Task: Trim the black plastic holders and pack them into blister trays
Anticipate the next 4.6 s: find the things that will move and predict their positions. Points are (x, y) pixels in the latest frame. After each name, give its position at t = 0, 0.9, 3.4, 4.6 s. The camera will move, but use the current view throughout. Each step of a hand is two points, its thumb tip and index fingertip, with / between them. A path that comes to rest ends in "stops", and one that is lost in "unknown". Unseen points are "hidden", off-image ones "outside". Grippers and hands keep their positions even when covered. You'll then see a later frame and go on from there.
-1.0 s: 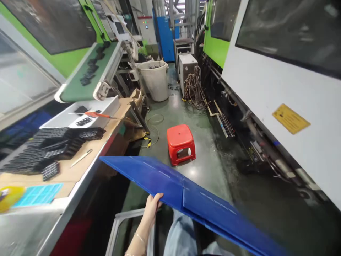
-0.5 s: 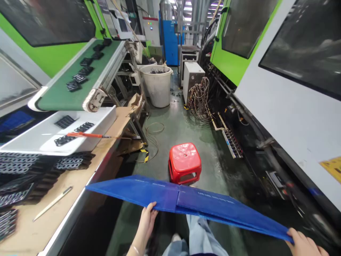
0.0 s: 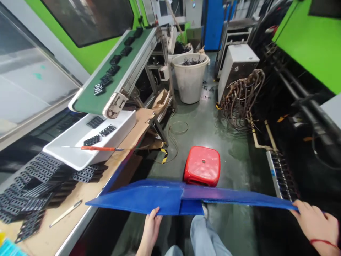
blue corrugated plastic box: (184, 198) (180, 227) outside (187, 237)
left hand: (159, 207)/(157, 205) (153, 230)/(152, 232) outside (118, 246)/(130, 225)
right hand: (293, 205)/(292, 209) outside (220, 240)/(223, 223) (200, 248)/(207, 235)

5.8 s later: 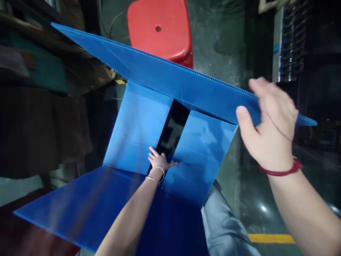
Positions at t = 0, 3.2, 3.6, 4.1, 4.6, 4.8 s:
blue corrugated plastic box: (170, 139) (164, 154) (156, 148) (160, 147) (160, 143) (156, 144)
orange and blue tape dispenser: hidden (70, 176) (187, 138) (188, 136) (185, 150) (176, 154)
left hand: (178, 164)/(161, 155) (68, 215)/(76, 208) (187, 154)/(188, 152) (172, 152)/(168, 142) (152, 139)/(139, 130) (151, 140)/(136, 130)
right hand: (242, 111)/(249, 86) (173, 174)/(178, 160) (192, 163)/(190, 159) (190, 137)/(193, 136) (186, 144)/(188, 143) (176, 156)/(178, 152)

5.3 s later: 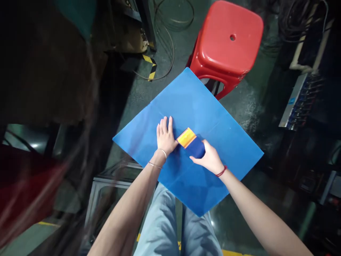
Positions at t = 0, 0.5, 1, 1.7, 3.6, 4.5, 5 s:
blue corrugated plastic box: (188, 141) (188, 140) (188, 140) (184, 137) (224, 138) (227, 144) (239, 150)
orange and blue tape dispenser: (191, 143) (191, 147) (190, 142) (176, 134) (240, 190) (261, 210) (238, 183)
left hand: (181, 132)/(170, 119) (185, 134)/(185, 138) (147, 95)/(146, 96) (149, 102)/(149, 103) (196, 126)/(187, 108) (227, 175)/(226, 162) (236, 181)/(229, 161)
right hand: (191, 157)/(197, 147) (191, 157)/(197, 150) (190, 154)/(196, 146) (179, 146)/(184, 139) (241, 197)/(247, 192) (262, 214)/(263, 213) (239, 187)/(240, 188)

